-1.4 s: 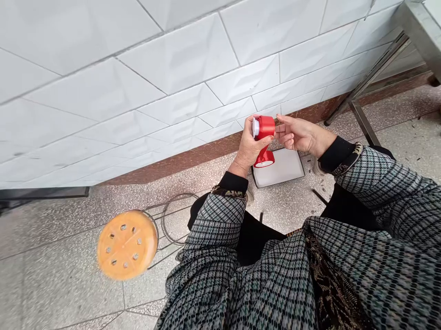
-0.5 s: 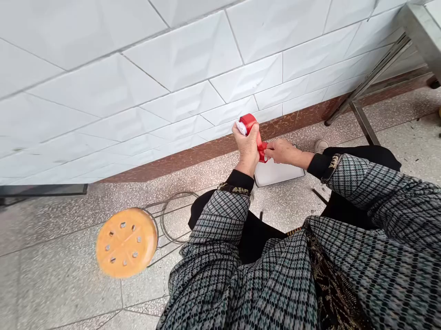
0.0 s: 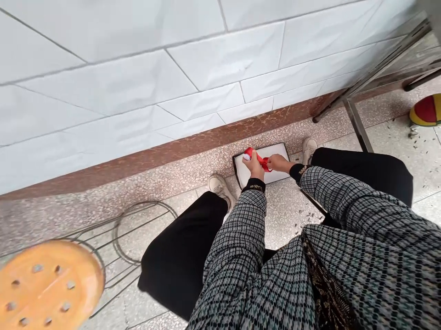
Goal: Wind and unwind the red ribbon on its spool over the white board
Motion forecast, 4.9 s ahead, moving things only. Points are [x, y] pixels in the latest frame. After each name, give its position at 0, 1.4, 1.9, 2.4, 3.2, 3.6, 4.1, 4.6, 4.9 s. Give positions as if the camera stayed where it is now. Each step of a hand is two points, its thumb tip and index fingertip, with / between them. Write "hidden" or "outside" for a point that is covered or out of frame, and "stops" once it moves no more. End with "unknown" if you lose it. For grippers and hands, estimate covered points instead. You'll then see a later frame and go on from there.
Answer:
white spool wound with red ribbon: [249, 154] [255, 152] [260, 126] [266, 117] [281, 96] [277, 105] [277, 116] [282, 101] [281, 107]
left hand: [253, 149]/[247, 152] [260, 152]/[255, 149] [270, 131]/[258, 119] [279, 126]/[261, 104] [288, 114]/[281, 123] [281, 115]/[275, 126] [284, 130]/[267, 100] [281, 114]/[273, 126] [286, 118]/[279, 137]
right hand: [270, 165]/[269, 168] [272, 153]/[272, 155] [267, 115]/[265, 124] [265, 110]/[275, 121] [276, 86]/[288, 99] [281, 96]/[284, 96] [277, 101]/[284, 108] [283, 89]/[293, 102] [284, 94]/[288, 97]

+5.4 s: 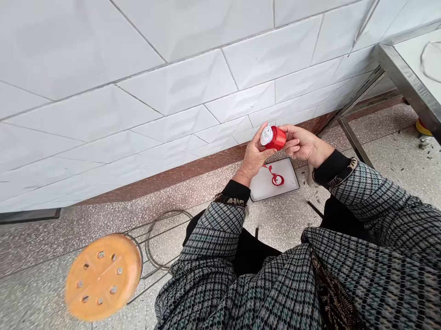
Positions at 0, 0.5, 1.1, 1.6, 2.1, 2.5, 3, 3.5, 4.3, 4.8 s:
left hand: [279, 150]/[268, 126] [275, 137]/[267, 129] [278, 149]/[269, 127] [275, 142]/[269, 129] [277, 153]/[269, 127] [275, 150]/[267, 130] [276, 141]/[272, 134] [276, 142]/[272, 137] [279, 145]/[271, 129] [276, 139]/[271, 138]

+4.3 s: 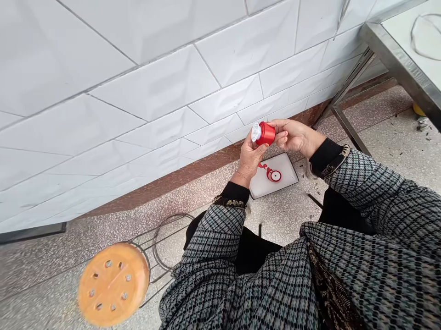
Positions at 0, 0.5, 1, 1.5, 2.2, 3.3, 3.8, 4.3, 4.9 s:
white spool wound with red ribbon: [264, 134] [264, 128] [266, 127] [265, 132] [265, 128] [264, 133] [268, 127] [267, 133] [270, 126]
left hand: [270, 141]/[261, 125] [266, 135]/[263, 134] [265, 136]/[264, 142] [268, 140]/[261, 133] [266, 136]/[262, 133] [269, 140]/[261, 126] [267, 134]/[263, 146] unknown
right hand: [263, 126]/[263, 125] [259, 123]/[267, 128] [265, 120]/[268, 121] [266, 125]/[267, 122] [263, 126]/[271, 129] [263, 125]/[267, 128] [267, 120]/[271, 121] [266, 126]/[270, 126] [267, 119]/[274, 124]

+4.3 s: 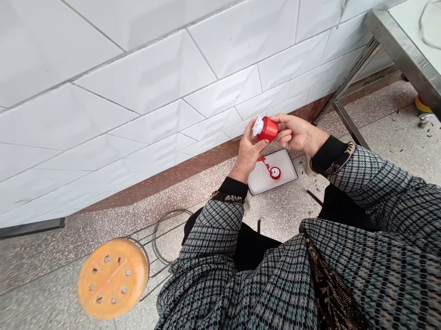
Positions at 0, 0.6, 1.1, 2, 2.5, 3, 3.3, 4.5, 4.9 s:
white spool wound with red ribbon: [266, 128] [270, 121] [269, 124] [270, 128] [266, 129] [273, 122] [270, 129] [270, 123] [268, 129]
right hand: [265, 121]/[269, 121] [266, 113]/[273, 119] [269, 116]/[274, 116] [268, 121]/[272, 120] [263, 120]/[269, 125] [272, 114]/[278, 115] [269, 121]/[273, 120] [271, 115]/[275, 116] [270, 123]/[273, 122]

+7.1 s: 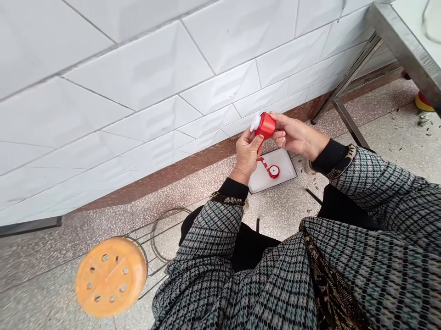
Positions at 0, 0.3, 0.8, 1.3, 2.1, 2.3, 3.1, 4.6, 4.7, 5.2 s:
white spool wound with red ribbon: [264, 125] [263, 125] [260, 126] [261, 128] [263, 130] [262, 128] [271, 119] [266, 124] [266, 127] [263, 128]
right hand: [263, 113]/[266, 118] [264, 116]/[265, 116] [264, 119]/[266, 117] [263, 121]/[268, 120] [267, 122]/[269, 122] [266, 119]/[269, 120] [275, 112]/[280, 110] [269, 117]/[272, 117] [267, 119]/[271, 119] [264, 120]/[268, 122]

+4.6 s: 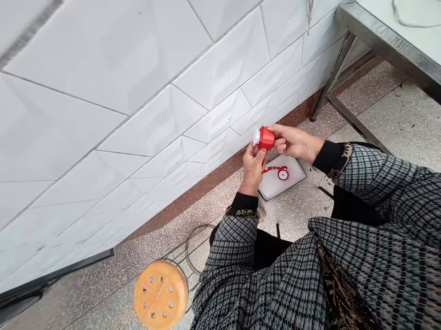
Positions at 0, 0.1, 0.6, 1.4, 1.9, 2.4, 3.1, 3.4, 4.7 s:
left hand: [266, 146]/[263, 142] [266, 148]/[263, 142] [264, 149]/[260, 147] [264, 147]/[260, 153] [263, 157]/[252, 135] [267, 149]/[260, 136] stops
right hand: [265, 130]/[268, 130] [264, 133]/[267, 132] [261, 135]/[264, 137] [267, 128]/[269, 127] [262, 136]/[265, 139] [264, 131]/[266, 132] [260, 136]/[264, 139] [262, 136]/[264, 136] [263, 132]/[265, 132]

